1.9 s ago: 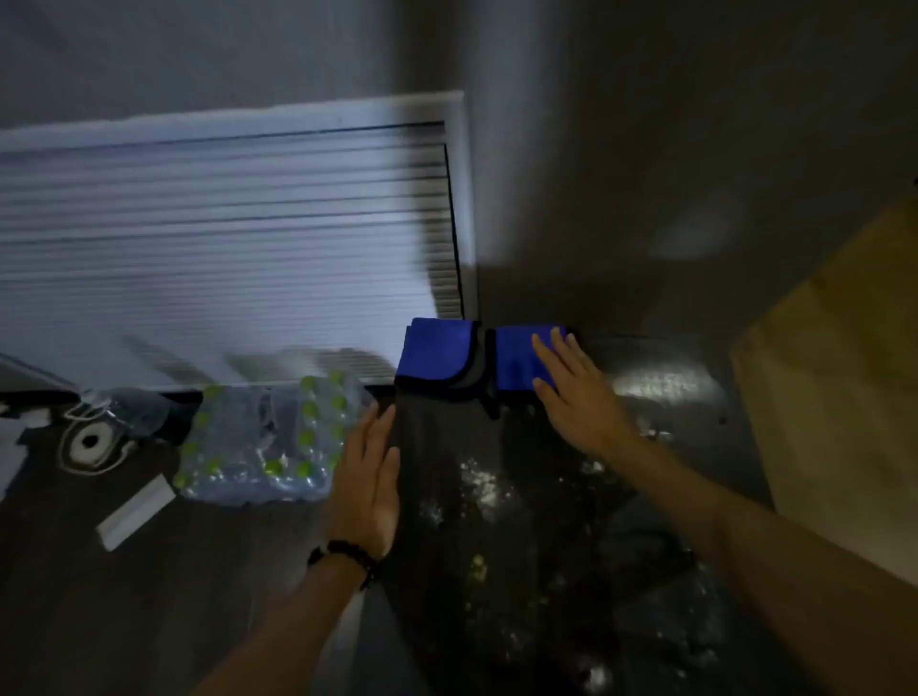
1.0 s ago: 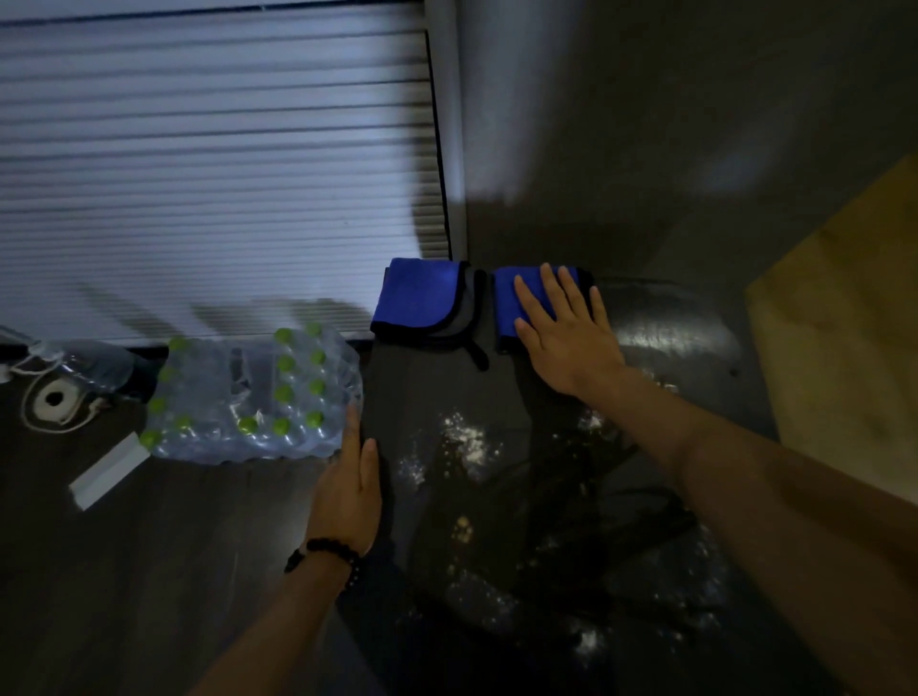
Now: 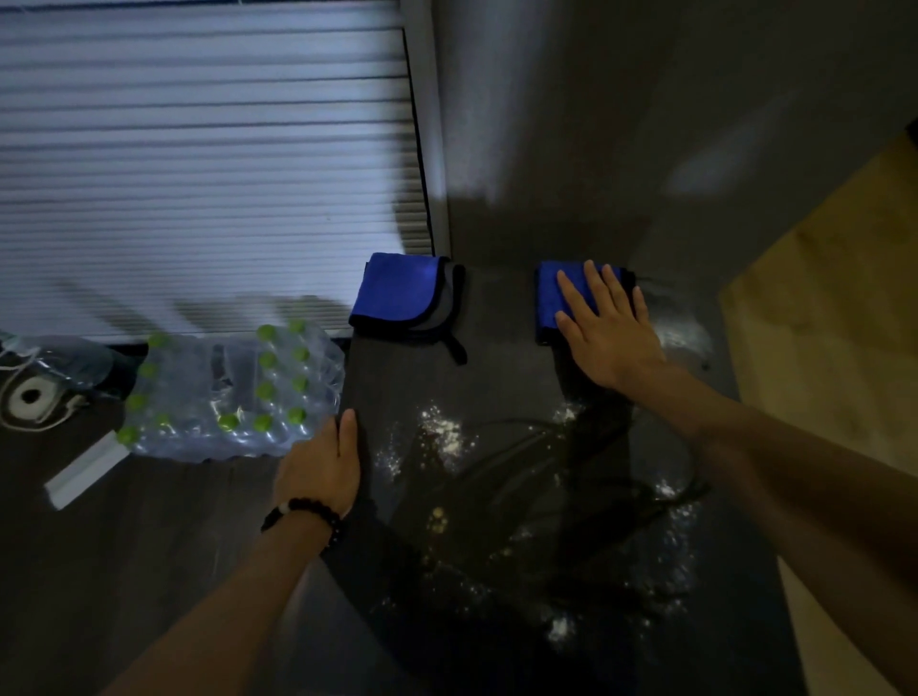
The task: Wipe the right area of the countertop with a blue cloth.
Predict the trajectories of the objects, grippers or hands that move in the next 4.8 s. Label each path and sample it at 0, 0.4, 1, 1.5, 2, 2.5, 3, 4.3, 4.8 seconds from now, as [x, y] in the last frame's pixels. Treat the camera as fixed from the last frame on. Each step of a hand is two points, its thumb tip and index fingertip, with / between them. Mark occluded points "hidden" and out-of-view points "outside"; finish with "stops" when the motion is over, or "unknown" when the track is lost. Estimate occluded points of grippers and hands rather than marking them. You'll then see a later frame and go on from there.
blue cloth with black trim: [582, 301] [613, 307] [674, 325] [681, 366] [657, 374] [548, 380] [459, 396] [417, 458] [507, 458]
left hand: [346, 410]/[350, 446] [342, 400]/[355, 424] [340, 403]/[356, 434] [339, 403]/[353, 436] [339, 402]/[350, 413] [339, 413]/[350, 419] [332, 428]/[352, 443] [321, 463]/[321, 445] [327, 453]/[338, 474]
right hand: [563, 313]/[567, 271] [593, 320]/[597, 276] [653, 343]/[662, 297] [660, 383]/[670, 336] [636, 387]/[643, 341] [524, 399]/[530, 351] [434, 416]/[440, 361] [422, 494]/[379, 461] [515, 488]/[473, 455]

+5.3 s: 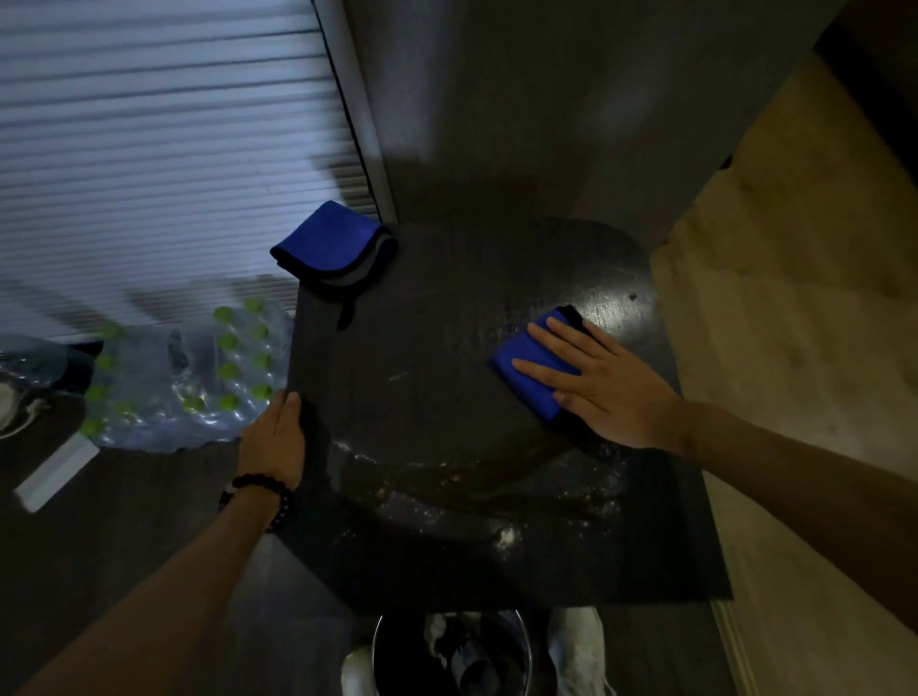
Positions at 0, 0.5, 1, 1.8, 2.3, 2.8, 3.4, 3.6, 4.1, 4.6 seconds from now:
blue cloth with black trim: [554, 364] [610, 374] [585, 442] [362, 445] [320, 446] [300, 506] [348, 542] [376, 543] [455, 536] [539, 523]
left hand: [285, 405]/[302, 409] [294, 369]/[311, 377] [300, 356]/[316, 351] [304, 339]/[312, 343] [303, 339]/[305, 339] [304, 341]/[310, 336] [305, 343]/[302, 340] stops
right hand: [554, 388]/[522, 352] [606, 399]/[585, 351] [572, 473]/[562, 416] [358, 487]/[327, 433] [277, 481]/[284, 417] [262, 550]/[243, 494] [330, 582]/[287, 547] [362, 583]/[316, 548] [438, 576]/[395, 538] [521, 560]/[477, 520]

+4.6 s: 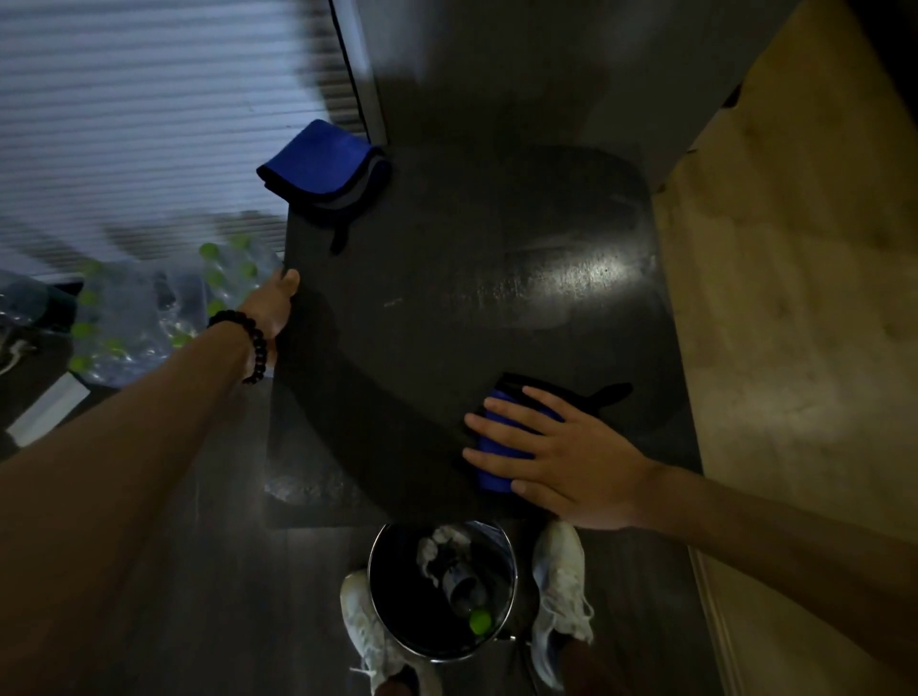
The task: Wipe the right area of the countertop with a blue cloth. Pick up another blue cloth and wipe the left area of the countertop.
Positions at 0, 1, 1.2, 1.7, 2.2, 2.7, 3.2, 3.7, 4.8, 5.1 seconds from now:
blue cloth with black trim: [529, 441] [624, 475] [556, 477] [459, 467] [345, 475] [361, 517] [410, 465] [456, 237] [331, 176] [331, 176]
blue cloth with black trim: [323, 168] [323, 168] [323, 168] [323, 168] [323, 168] [323, 168] [323, 168] [332, 165] [336, 244] [415, 292]
left hand: [294, 269]/[294, 274] [290, 271]/[296, 281] [293, 273]/[295, 279] [292, 272]/[293, 275] [292, 271]/[297, 276] [291, 268]/[288, 272] [289, 261]/[300, 273] [315, 165]/[276, 134] [327, 270]/[317, 266] [341, 280]/[359, 282]
right hand: [511, 473]/[469, 438] [588, 483]/[596, 435] [512, 497]/[517, 445] [421, 498]/[414, 441] [311, 524]/[290, 460] [356, 537]/[311, 541] [393, 479]/[365, 459] [472, 195]/[444, 191] [322, 244]/[336, 216] [409, 296]/[411, 248]

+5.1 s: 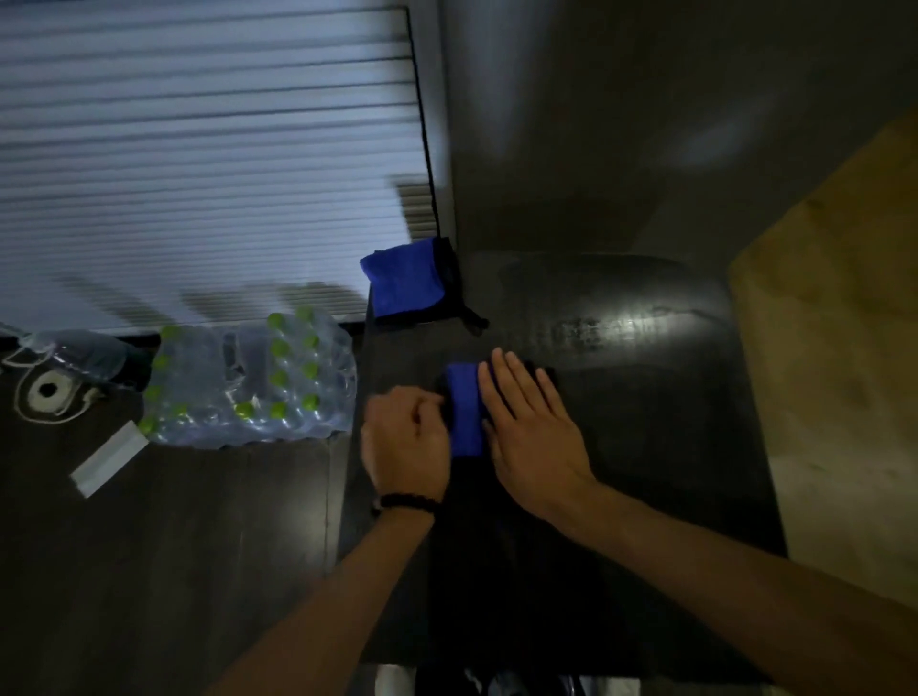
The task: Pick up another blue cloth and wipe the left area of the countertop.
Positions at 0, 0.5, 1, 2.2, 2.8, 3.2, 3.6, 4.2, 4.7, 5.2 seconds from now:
blue cloth with black trim: [491, 409] [521, 314] [538, 280] [675, 321] [596, 358] [503, 372] [431, 381] [396, 421] [482, 444] [620, 447]
left hand: [423, 404]/[439, 404] [349, 363]/[368, 377] [355, 367]/[378, 389] [354, 363]/[373, 404] [351, 366]/[358, 371] [349, 376]/[365, 381] [336, 384]/[370, 392] [341, 389]/[362, 392] [361, 379]/[365, 377] [363, 378]/[366, 380]
right hand: [487, 418]/[488, 363] [491, 313]/[526, 268] [510, 282]/[516, 236] [642, 319]/[663, 273] [558, 362]/[577, 312] [465, 377]/[484, 323] [394, 391]/[408, 335] [362, 456]/[353, 396] [459, 470]/[447, 403] [591, 464]/[587, 400]

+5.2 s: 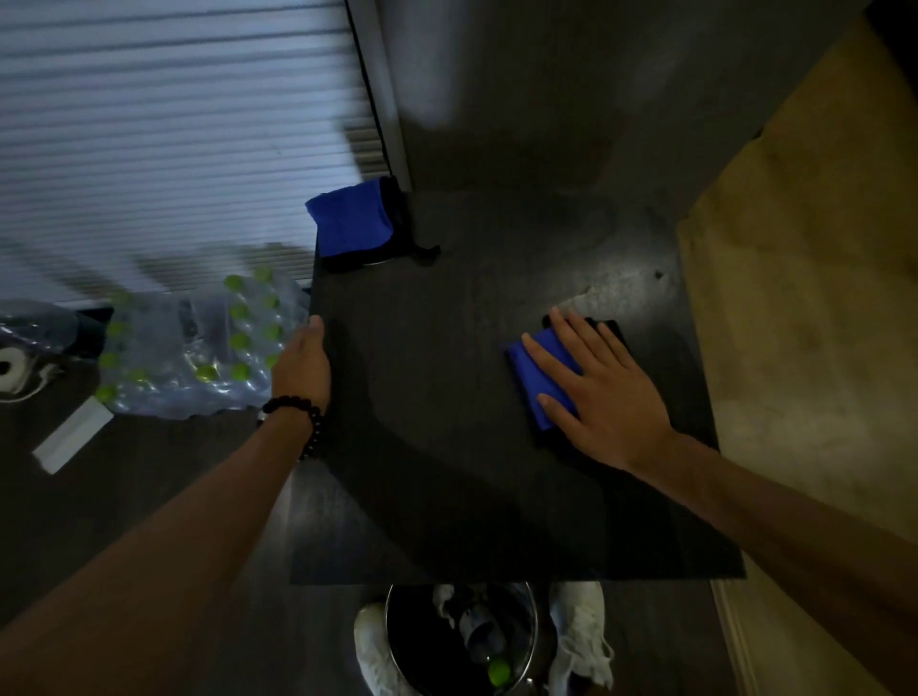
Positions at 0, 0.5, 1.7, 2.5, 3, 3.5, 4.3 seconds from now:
blue cloth with black trim: [567, 375] [635, 403] [381, 455] [377, 561] [519, 539] [657, 515] [620, 329]
left hand: [312, 318]/[318, 326] [311, 320]/[317, 326] [284, 325]/[335, 328] [311, 336]/[332, 335] [316, 333]/[315, 335] [320, 336]/[322, 353] [327, 346]/[327, 363]
right hand: [537, 391]/[534, 330] [604, 415]/[610, 356] [348, 475]/[345, 408] [364, 587]/[328, 533] [500, 572]/[466, 507] [633, 539]/[610, 470] [590, 332]/[593, 281]

